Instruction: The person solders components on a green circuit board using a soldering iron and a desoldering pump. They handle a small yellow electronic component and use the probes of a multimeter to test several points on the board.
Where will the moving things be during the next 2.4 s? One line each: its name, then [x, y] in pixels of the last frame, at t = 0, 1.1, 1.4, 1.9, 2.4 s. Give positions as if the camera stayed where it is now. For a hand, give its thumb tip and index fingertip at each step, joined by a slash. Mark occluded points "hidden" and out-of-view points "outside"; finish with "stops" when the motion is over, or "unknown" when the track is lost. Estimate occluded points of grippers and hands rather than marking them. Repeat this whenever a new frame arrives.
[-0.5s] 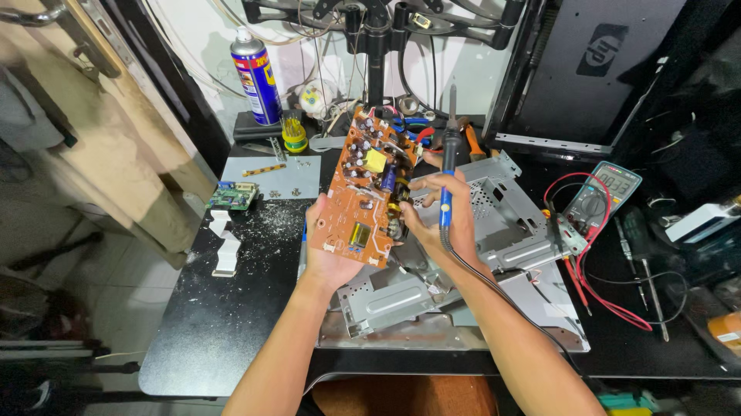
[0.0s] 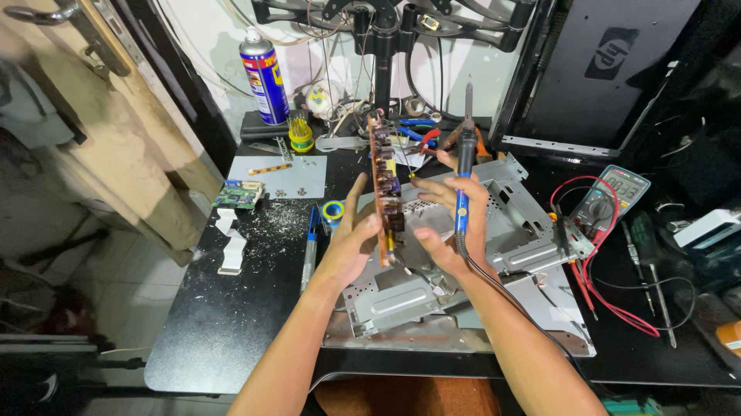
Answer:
green and brown circuit board: [383, 188] [415, 201] [428, 218] [437, 226] [435, 227]
blue-handled soldering iron: [465, 170] [477, 160] [475, 168] [482, 175] [499, 173]
left hand: [373, 216]/[366, 178] [383, 225]/[378, 192] [393, 235]/[389, 202] [406, 247]/[393, 199] [394, 223]/[383, 195]
right hand: [416, 233]/[451, 179] [451, 204]/[468, 177] [455, 197]/[468, 177] [452, 189]/[471, 175] [485, 171]/[482, 164]

